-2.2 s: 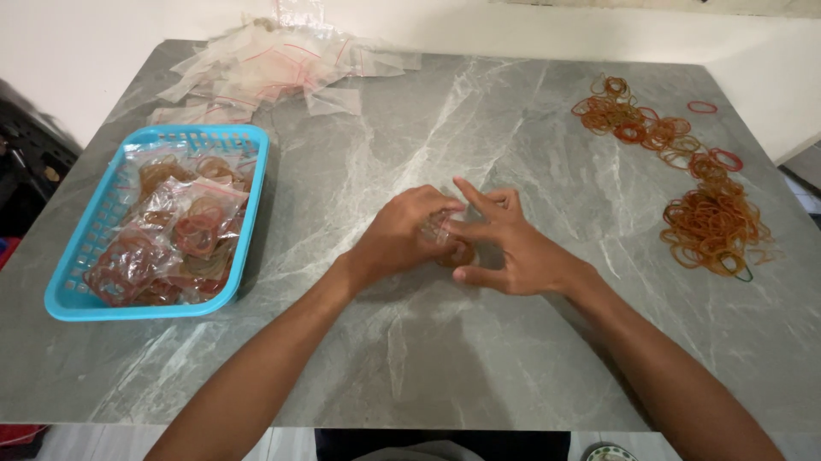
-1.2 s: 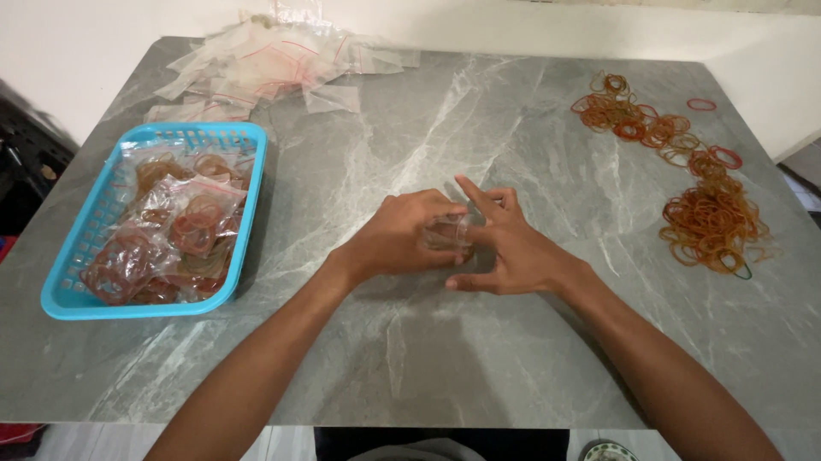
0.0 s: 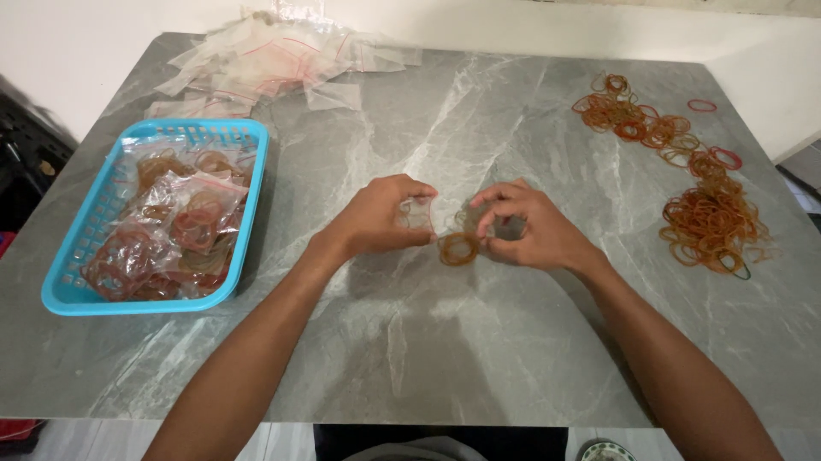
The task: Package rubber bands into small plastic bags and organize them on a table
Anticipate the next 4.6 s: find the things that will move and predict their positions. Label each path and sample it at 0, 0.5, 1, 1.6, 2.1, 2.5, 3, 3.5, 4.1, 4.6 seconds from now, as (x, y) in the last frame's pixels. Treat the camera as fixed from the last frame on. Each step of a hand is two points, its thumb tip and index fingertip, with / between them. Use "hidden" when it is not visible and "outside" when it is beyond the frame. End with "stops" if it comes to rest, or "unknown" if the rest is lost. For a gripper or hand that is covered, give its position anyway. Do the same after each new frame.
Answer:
small clear zip bag: (414, 215) (416, 217) (415, 218) (423, 215) (434, 220) (449, 222) (450, 218) (452, 220) (454, 220) (444, 210)
amber rubber band: (467, 220) (474, 230) (474, 230) (477, 229) (495, 216) (480, 215) (463, 215) hidden hidden (460, 207)
left hand: (431, 238)/(438, 196) (430, 239)/(433, 199) (432, 242)/(433, 202) (447, 236)/(443, 195) (446, 242)/(452, 197) (456, 245)/(464, 199) (462, 238)/(462, 192) (469, 235)/(464, 194) (474, 238)/(474, 195) (470, 232)/(460, 183)

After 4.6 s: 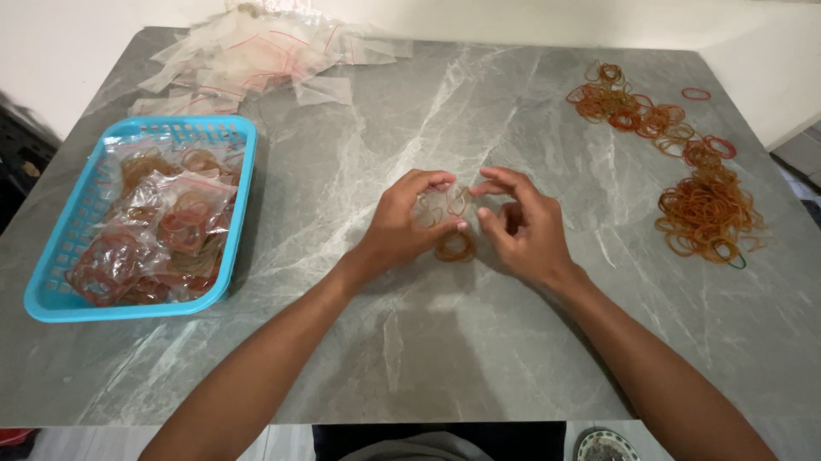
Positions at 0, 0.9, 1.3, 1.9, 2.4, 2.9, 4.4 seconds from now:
small clear zip bag: (439, 206) (441, 213) (454, 225) (472, 228) (434, 204) (421, 201) (454, 222)
left hand: (466, 227)/(455, 178) (478, 237)/(466, 186) (474, 240)/(474, 200) (480, 238)/(479, 207) (453, 219)/(445, 166) (442, 220)/(435, 172) (472, 237)/(469, 197)
right hand: (483, 208)/(483, 169) (475, 234)/(483, 159) (473, 259)/(463, 170) (481, 266)/(471, 175) (481, 217)/(472, 203) (468, 243)/(466, 238) (493, 198)/(463, 218)

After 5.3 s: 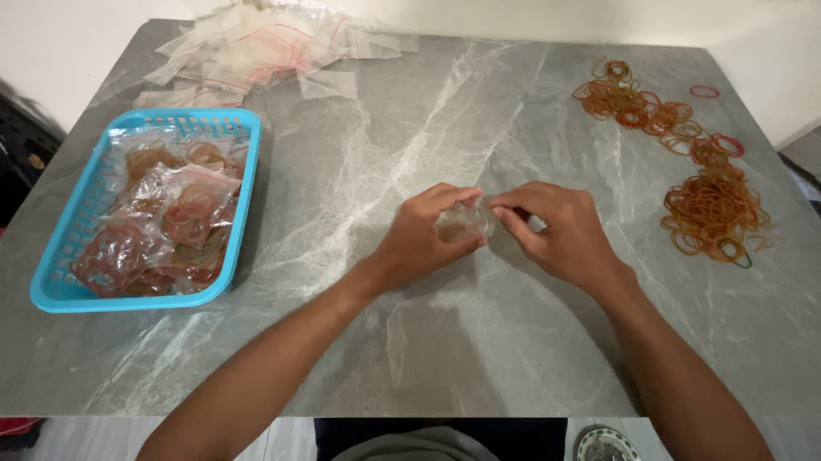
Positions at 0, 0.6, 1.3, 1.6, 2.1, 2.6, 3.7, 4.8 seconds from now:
small clear zip bag: (460, 222) (469, 225) (476, 225) (478, 226) (425, 191) (427, 196) (450, 214) (454, 215)
amber rubber band: hidden hidden hidden hidden hidden (465, 233) (483, 224) hidden
left hand: (485, 242)/(484, 192) (485, 245)/(490, 194) (491, 247)/(490, 203) (493, 250)/(492, 210) (452, 205)/(440, 155) (449, 211)/(445, 163) (460, 234)/(469, 189) (475, 234)/(477, 190)
right hand: (499, 207)/(491, 201) (496, 208)/(495, 201) (508, 202)/(495, 163) (504, 200)/(490, 167) (484, 237)/(474, 224) (482, 237)/(477, 228) (497, 225)/(499, 218) (503, 213)/(505, 182)

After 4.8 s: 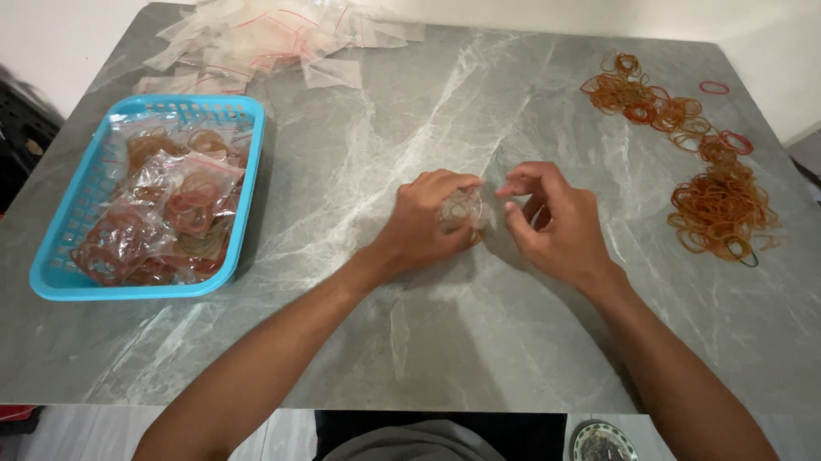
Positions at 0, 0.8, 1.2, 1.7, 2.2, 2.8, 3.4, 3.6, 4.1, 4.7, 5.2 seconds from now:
small clear zip bag: (459, 209) (444, 198) (429, 188) (428, 190) (435, 189) (453, 193) (451, 196) (452, 197) (451, 200) (430, 210) (442, 198)
amber rubber band: hidden hidden hidden (471, 230) (486, 194) (475, 175) (457, 190) hidden hidden hidden hidden
amber rubber band: hidden hidden hidden hidden hidden hidden hidden hidden hidden (463, 231) (496, 201)
left hand: (481, 229)/(484, 183) (466, 218)/(467, 163) (455, 210)/(448, 154) (453, 209)/(447, 155) (454, 208)/(455, 155) (468, 213)/(464, 163) (465, 208)/(463, 160) (468, 211)/(462, 160) (474, 216)/(463, 169) (442, 246)/(442, 208) (463, 224)/(467, 171)
right hand: (510, 207)/(512, 176) (507, 208)/(507, 157) (486, 245)/(466, 211) (479, 222)/(476, 205) (502, 197)/(502, 196) (490, 170)/(494, 168) (482, 182)/(479, 185) (469, 153)/(467, 189) (463, 157)/(451, 201) (472, 226)/(474, 229) (517, 202)/(518, 201)

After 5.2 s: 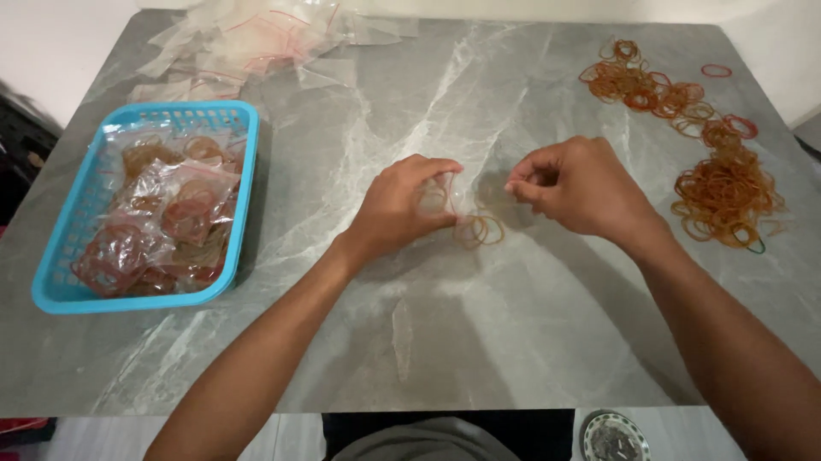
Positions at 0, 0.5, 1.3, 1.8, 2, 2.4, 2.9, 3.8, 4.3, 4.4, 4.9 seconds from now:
small clear zip bag: (439, 196) (450, 202) (444, 198) (449, 198) (447, 200) (437, 204) (447, 203) (461, 206) (461, 206) (463, 207) (466, 215)
amber rubber band: (494, 197) (475, 193) hidden hidden hidden hidden hidden hidden hidden hidden hidden
amber rubber band: hidden hidden hidden hidden hidden (484, 230) (513, 191) (474, 201) hidden hidden hidden
left hand: (461, 221)/(463, 168) (465, 228)/(470, 172) (470, 221)/(462, 167) (476, 221)/(468, 167) (477, 224)/(467, 169) (452, 233)/(452, 177) (468, 229)/(464, 179) (491, 224)/(475, 178) (484, 219)/(474, 179) (486, 223)/(474, 181) (487, 239)/(487, 189)
right hand: (515, 197)/(516, 196) (495, 189)/(503, 189) (468, 163)/(470, 134) (478, 167)/(483, 138) (464, 165)/(464, 134) (491, 227)/(483, 214) (531, 186)/(528, 183) (492, 205)/(492, 199) (492, 189)/(505, 258) (492, 188)/(500, 266) (486, 193)/(502, 275)

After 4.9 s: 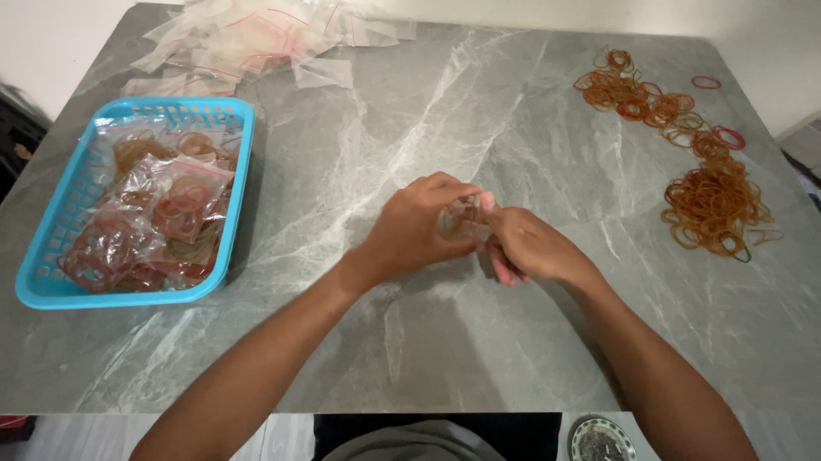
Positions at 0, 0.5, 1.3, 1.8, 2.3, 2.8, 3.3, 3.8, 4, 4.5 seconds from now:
small clear zip bag: (462, 218) (433, 204) (453, 207) (463, 208) (464, 208) (458, 205) (443, 199) (456, 208) (458, 210) (464, 216)
amber rubber band: hidden (464, 233) (496, 191) (493, 191) (474, 203) hidden hidden hidden hidden hidden
amber rubber band: hidden hidden (486, 229) (486, 229) (486, 229) (486, 229) (483, 232) (491, 200) (487, 202) (474, 209)
left hand: (482, 242)/(484, 193) (450, 226)/(452, 182) (475, 227)/(472, 178) (483, 228)/(478, 183) (488, 225)/(477, 177) (482, 219)/(472, 173) (467, 217)/(458, 168) (476, 233)/(472, 185) (477, 236)/(473, 188) (482, 242)/(475, 194)
right hand: (482, 196)/(497, 279) (476, 230)/(472, 216) (515, 184)/(515, 180) (512, 184)/(512, 180) (493, 190)/(495, 183) (498, 182)/(469, 187) (484, 223)/(486, 219) (507, 198)/(507, 194) (505, 208)/(504, 202) (494, 204)/(495, 201)

